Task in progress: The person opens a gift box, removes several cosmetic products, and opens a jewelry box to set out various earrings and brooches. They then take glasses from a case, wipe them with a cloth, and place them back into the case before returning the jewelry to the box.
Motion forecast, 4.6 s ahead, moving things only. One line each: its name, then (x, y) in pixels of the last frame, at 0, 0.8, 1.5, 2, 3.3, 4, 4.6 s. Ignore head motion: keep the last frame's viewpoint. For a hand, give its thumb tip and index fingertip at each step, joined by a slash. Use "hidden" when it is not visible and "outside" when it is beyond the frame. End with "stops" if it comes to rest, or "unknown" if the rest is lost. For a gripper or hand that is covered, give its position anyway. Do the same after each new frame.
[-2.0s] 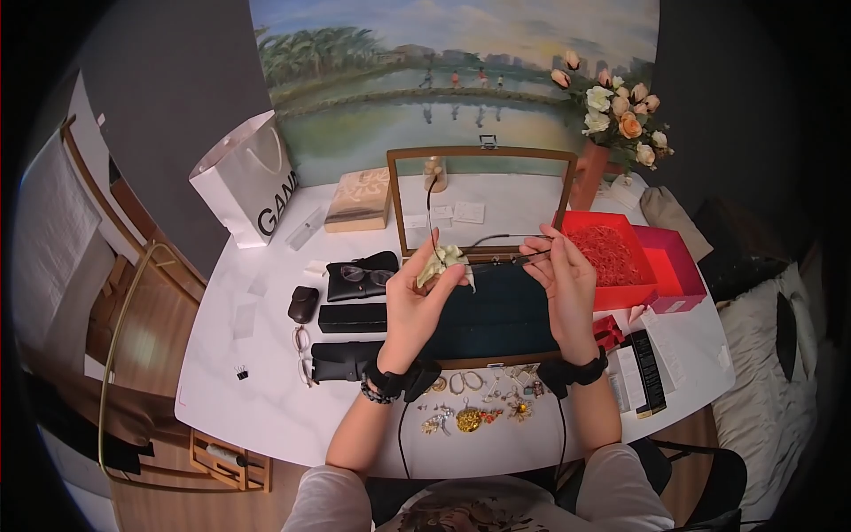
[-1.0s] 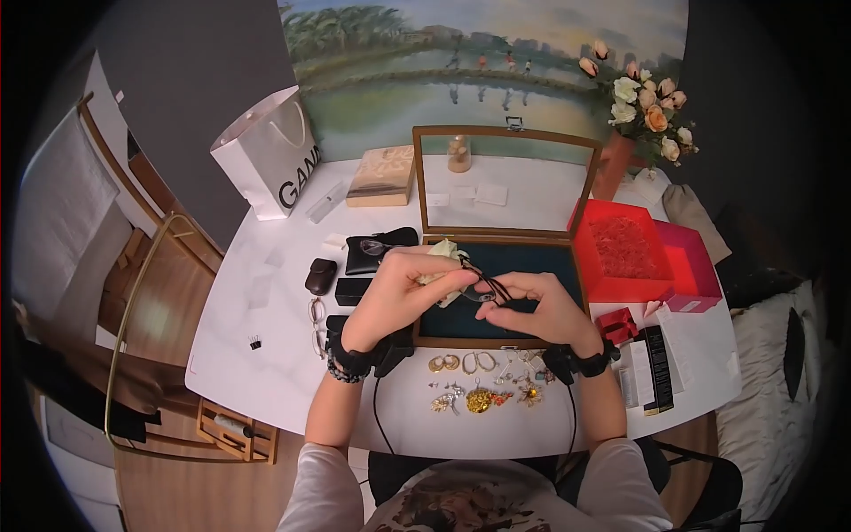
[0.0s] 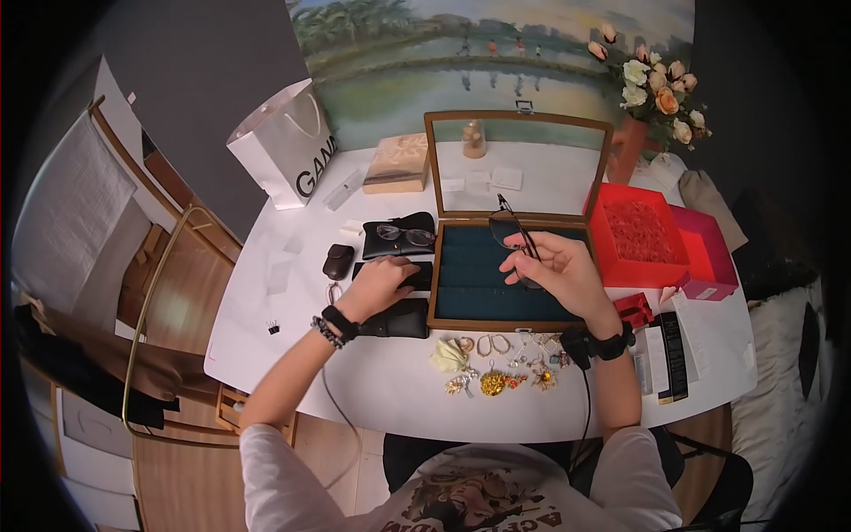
black thin-framed glasses: (515, 241) (514, 241) (400, 263) (375, 273) hidden hidden hidden
pale yellow cleaning cloth: (449, 355) (449, 355) (449, 355) (449, 355) (449, 355) (449, 355) (442, 333)
black rectangular hard glasses case: (406, 275) (401, 272) (386, 266) (380, 266) (385, 282) (395, 280) (395, 280)
purple patterned-frame glasses: (403, 234) (403, 234) (403, 234) (403, 234) (403, 234) (411, 241) (390, 206)
left hand: (416, 292)/(418, 272) (395, 278)/(416, 251) (383, 244)/(386, 242) (381, 243)/(386, 239) (371, 330)/(385, 294) (402, 246)/(406, 232) (387, 209)/(394, 205)
right hand: (519, 259)/(506, 242) (517, 256)/(504, 242) (414, 273)/(419, 256) (387, 277)/(396, 272) (406, 286)/(409, 268) (472, 347)/(476, 342) (452, 335)/(460, 334)

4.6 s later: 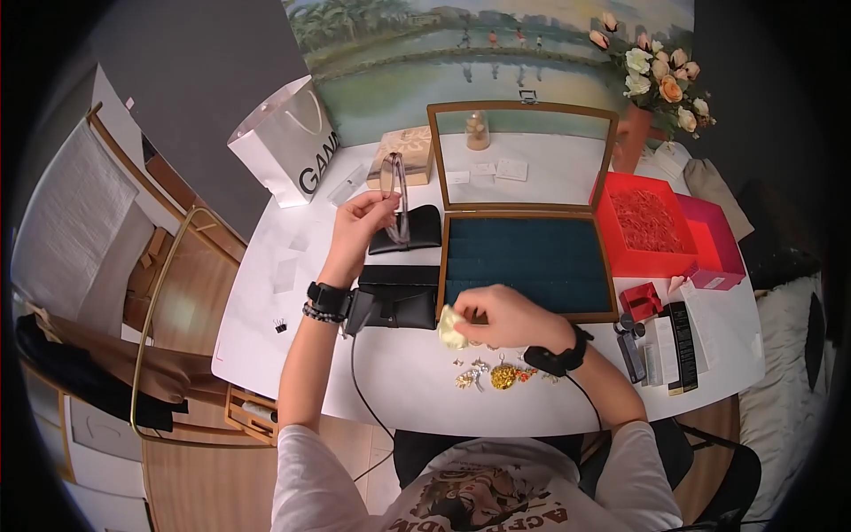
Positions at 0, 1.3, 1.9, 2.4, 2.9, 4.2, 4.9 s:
pale yellow cleaning cloth: (452, 327) (401, 297) hidden hidden hidden (461, 276) (550, 231)
purple patterned-frame glasses: (396, 199) (376, 270) (377, 273) (379, 274) (377, 274) (371, 243) (514, 223)
black leather flap glasses case: (400, 306) (385, 311) (383, 308) (385, 306) stops
left hand: (393, 203)/(400, 198) (379, 308)/(379, 290) (376, 311)/(377, 291) (378, 311)/(377, 294) (382, 318)/(377, 293) (379, 270)/(390, 258) (522, 218)/(526, 203)
right hand: (462, 329)/(470, 327) (388, 314)/(388, 292) (394, 319)/(395, 315) (396, 326)/(393, 322) (406, 330)/(409, 326) (430, 289)/(435, 274) (527, 216)/(519, 219)

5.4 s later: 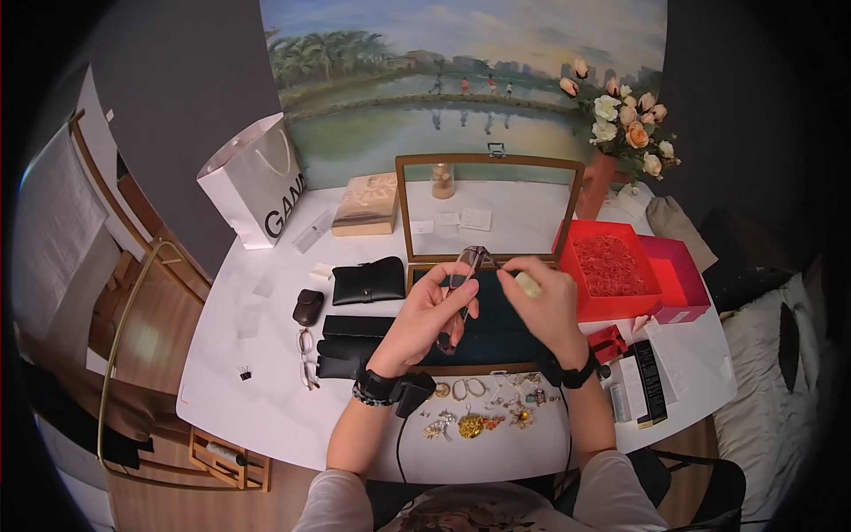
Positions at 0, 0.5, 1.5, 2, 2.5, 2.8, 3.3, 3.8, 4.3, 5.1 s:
pale yellow cleaning cloth: (528, 283) (501, 316) (506, 289) (482, 322) (498, 296) (494, 321) (491, 286) (482, 290) stops
purple patterned-frame glasses: (460, 293) (428, 273) (461, 272) (460, 272) (442, 264) (488, 281) (482, 287) (480, 292) (481, 291) (481, 283)
left hand: (472, 281)/(473, 275) (435, 259)/(436, 239) (483, 283)/(472, 256) (487, 293)/(473, 250) (467, 272)/(452, 244) (435, 269)/(490, 267) (470, 275)/(490, 274) (476, 279)/(491, 271) (478, 283)/(492, 268) (475, 279)/(498, 276)
right hand: (504, 275)/(507, 266) (482, 316)/(478, 305) (532, 265)/(527, 260) (494, 290)/(488, 293) (502, 286)/(501, 283) (503, 303)/(501, 295) (514, 273)/(523, 268) (508, 275)/(505, 279) (491, 291)/(490, 287) (490, 294)/(483, 289)

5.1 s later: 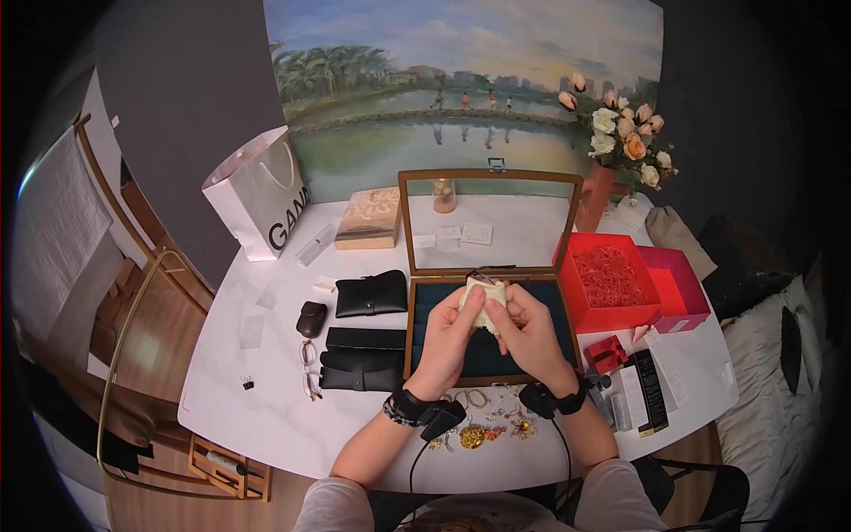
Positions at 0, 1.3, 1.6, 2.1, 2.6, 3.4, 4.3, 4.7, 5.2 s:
pale yellow cleaning cloth: (484, 302) (479, 311) (489, 306) (495, 307) (497, 299) (477, 300) (457, 294) (451, 293) (452, 270)
purple patterned-frame glasses: (481, 295) (481, 297) (492, 288) (494, 295) (495, 285) (481, 283) (475, 316) (479, 313) (461, 274)
left hand: (476, 291)/(498, 289) (477, 293)/(497, 293) (479, 293)/(491, 293) (499, 307)/(508, 301) (474, 292)/(494, 288) (472, 288)/(498, 287) (446, 275)/(472, 271) (440, 270)/(467, 269) (427, 266)/(467, 261)
right hand: (490, 307)/(484, 302) (485, 311)/(480, 299) (502, 293)/(494, 292) (506, 294)/(509, 302) (501, 295)/(502, 291) (491, 303)/(505, 283) (494, 303)/(478, 318) (497, 304)/(478, 318) (484, 325)/(487, 316)

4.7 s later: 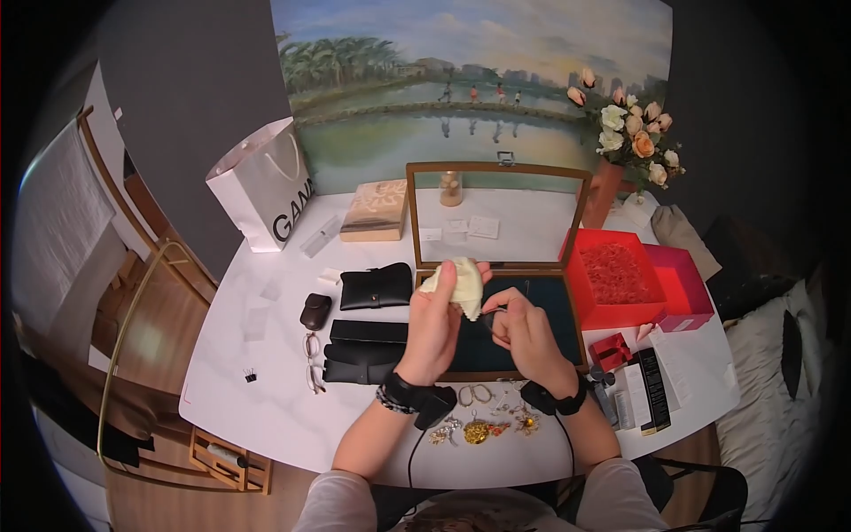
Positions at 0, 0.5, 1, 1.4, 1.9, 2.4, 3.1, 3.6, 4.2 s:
pale yellow cleaning cloth: (460, 286) (462, 263) (465, 274) (474, 272) (485, 277) (478, 284) (468, 289) (512, 323) (520, 333)
purple patterned-frame glasses: (488, 307) (471, 268) (482, 268) (478, 264) (478, 262) (466, 266) (460, 266) (537, 290) (531, 293)
left hand: (449, 263)/(476, 262) (436, 258)/(477, 255) (451, 269)/(453, 262) (456, 271)/(460, 271) (476, 282)/(468, 263) (463, 284)/(477, 263) (460, 269)/(479, 274) (522, 328)/(525, 323) (526, 320)/(533, 330)
right hand: (507, 298)/(487, 312) (493, 320)/(496, 310) (497, 306)/(502, 303) (492, 303)/(496, 300) (489, 303)/(489, 298) (486, 311)/(485, 307) (483, 314)/(494, 308) (525, 277)/(513, 279) (540, 266)/(515, 280)

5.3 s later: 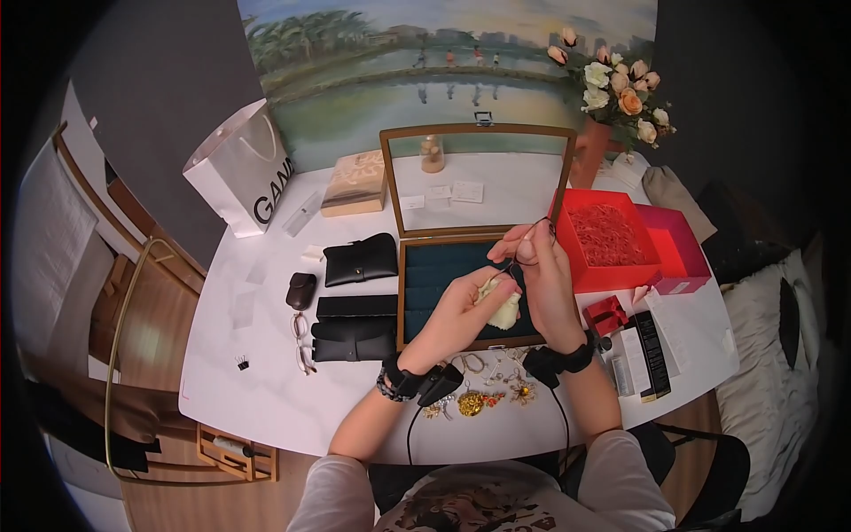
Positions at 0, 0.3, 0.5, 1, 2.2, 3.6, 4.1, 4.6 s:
pale yellow cleaning cloth: (501, 302) (502, 309) (500, 305) (488, 308) (496, 316) (467, 254) (454, 250) (477, 257)
purple patterned-frame glasses: (521, 258) (521, 261) (522, 261) (508, 267) (525, 254) (485, 244) (483, 239) (481, 229)
left hand: (505, 270)/(515, 304) (515, 290)/(518, 307) (508, 280)/(516, 305) (497, 270)/(515, 304) (499, 283)/(508, 313) (457, 248)/(461, 249) (448, 242)/(450, 247) (462, 247)/(475, 237)
right hand: (551, 219)/(508, 237) (550, 219)/(508, 239) (551, 218)/(510, 239) (524, 229)/(488, 257) (594, 208)/(594, 234) (484, 265)/(478, 264) stops

